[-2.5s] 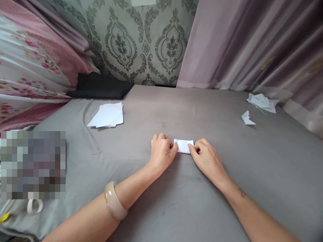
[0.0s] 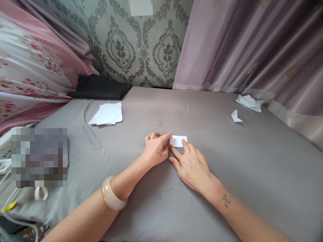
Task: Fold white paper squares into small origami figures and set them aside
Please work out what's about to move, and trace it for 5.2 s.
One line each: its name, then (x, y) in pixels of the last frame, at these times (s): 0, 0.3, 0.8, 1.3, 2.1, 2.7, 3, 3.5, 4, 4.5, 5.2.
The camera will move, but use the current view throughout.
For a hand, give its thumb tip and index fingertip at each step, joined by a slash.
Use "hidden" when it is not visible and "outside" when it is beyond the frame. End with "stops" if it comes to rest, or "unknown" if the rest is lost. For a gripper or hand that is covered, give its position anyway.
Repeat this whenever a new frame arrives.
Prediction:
white origami paper: (178, 141) (178, 141) (180, 142) (178, 141) (177, 134) (173, 136) (171, 134) stops
left hand: (164, 147)/(173, 137) (163, 146)/(172, 138) (174, 144)/(174, 143) (173, 146)/(170, 139) (168, 142)/(176, 135) (166, 147)/(171, 143) (169, 143)/(170, 144) (167, 139)/(168, 141) (167, 139)/(167, 142) (167, 140)/(167, 143) (165, 139)/(168, 139)
right hand: (171, 158)/(170, 144) (174, 157)/(176, 145) (186, 147)/(189, 152) (184, 145)/(187, 140) (186, 141)/(180, 141) (180, 148)/(175, 145) (181, 144)/(177, 146) (181, 139)/(179, 143) stops

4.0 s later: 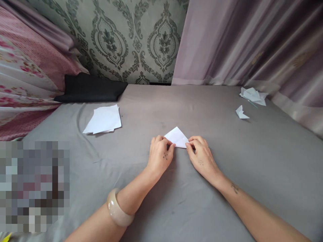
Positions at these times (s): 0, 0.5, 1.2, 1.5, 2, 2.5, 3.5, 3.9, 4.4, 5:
left hand: (172, 144)/(173, 147) (173, 145)/(173, 148) (171, 144)/(173, 144) (172, 145)/(182, 144) (172, 145)/(182, 144) (172, 146)/(181, 143) (164, 138)/(164, 141) (172, 148)/(174, 145) (168, 150)/(177, 146) (178, 145)/(178, 148)
right hand: (188, 144)/(187, 147) (188, 144)/(188, 149) (187, 144)/(188, 148) (187, 144)/(188, 148) (187, 145)/(190, 147) (178, 156)/(176, 147) (181, 153)/(178, 144) (184, 152)/(178, 144) (192, 154)/(180, 149) (196, 155)/(181, 151)

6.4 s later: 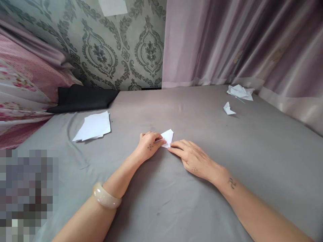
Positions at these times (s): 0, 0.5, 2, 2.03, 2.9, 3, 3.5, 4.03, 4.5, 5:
left hand: (165, 141)/(162, 144) (162, 139)/(159, 143) (156, 136)/(156, 138) (156, 137)/(156, 138) (161, 151)/(152, 142) (156, 146)/(153, 142) (157, 138)/(159, 133) (159, 141)/(159, 135) stops
right hand: (182, 153)/(167, 151) (179, 152)/(166, 151) (178, 148)/(166, 152) (178, 148)/(166, 152) (178, 152)/(166, 153) (175, 154)/(166, 154) (165, 145)/(165, 146) (168, 143)/(166, 133) stops

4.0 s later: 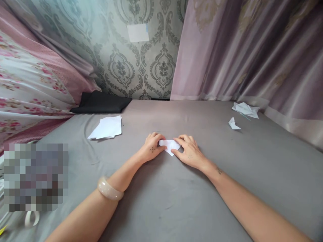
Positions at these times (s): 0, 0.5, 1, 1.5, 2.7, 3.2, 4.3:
left hand: (165, 147)/(165, 142) (165, 147)/(165, 141) (165, 147)/(166, 142) (165, 145)/(167, 141) (165, 144)/(165, 147) (163, 147)/(164, 150) (167, 143)/(162, 146)
right hand: (173, 150)/(172, 140) (173, 149)/(172, 141) (173, 149)/(174, 141) (172, 147)/(171, 138) (177, 144)/(173, 146) (179, 147)/(176, 149) (180, 144)/(185, 151)

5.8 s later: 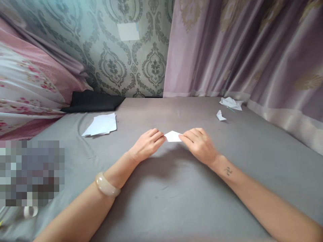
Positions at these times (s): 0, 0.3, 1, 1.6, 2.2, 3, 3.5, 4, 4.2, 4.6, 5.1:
left hand: (163, 140)/(165, 141) (165, 146)/(162, 148) (164, 143)/(162, 147) (163, 142)/(158, 147) (162, 143)/(159, 148) (164, 146)/(175, 145) (151, 142)/(160, 144) (163, 147)/(169, 146) (167, 147)/(169, 147) (171, 145)/(171, 145) (168, 137)/(166, 141)
right hand: (185, 139)/(179, 139) (184, 145)/(182, 149) (182, 142)/(181, 147) (181, 142)/(186, 149) (181, 142)/(186, 148) (186, 138)/(181, 139) (171, 154)/(167, 145) (170, 152)/(169, 146) (175, 151)/(174, 147) (186, 146)/(186, 151) (187, 138)/(184, 138)

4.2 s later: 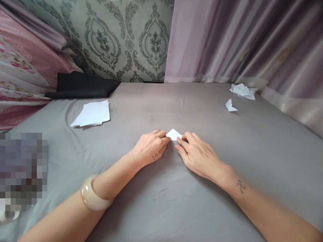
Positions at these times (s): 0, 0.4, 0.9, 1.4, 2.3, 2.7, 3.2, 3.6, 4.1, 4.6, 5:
white origami paper: (174, 135) (176, 136) (175, 123) (187, 139) (186, 141) (185, 138) (181, 134) (179, 137) (180, 138) stops
left hand: (167, 142)/(170, 142) (172, 140)/(172, 138) (169, 131)/(167, 135) (184, 137)/(183, 140) (181, 133)/(187, 136) (181, 133)/(185, 134) (178, 130)/(182, 130) (179, 131)/(184, 129) stops
right hand: (177, 147)/(176, 142) (190, 141)/(189, 147) (192, 132)/(188, 131) (188, 136)/(185, 136) (193, 140)/(190, 138) (193, 142)/(184, 132) (187, 140)/(181, 126) (182, 134)/(178, 131) (185, 132)/(179, 130) (184, 131)/(180, 135) (183, 133)/(179, 138)

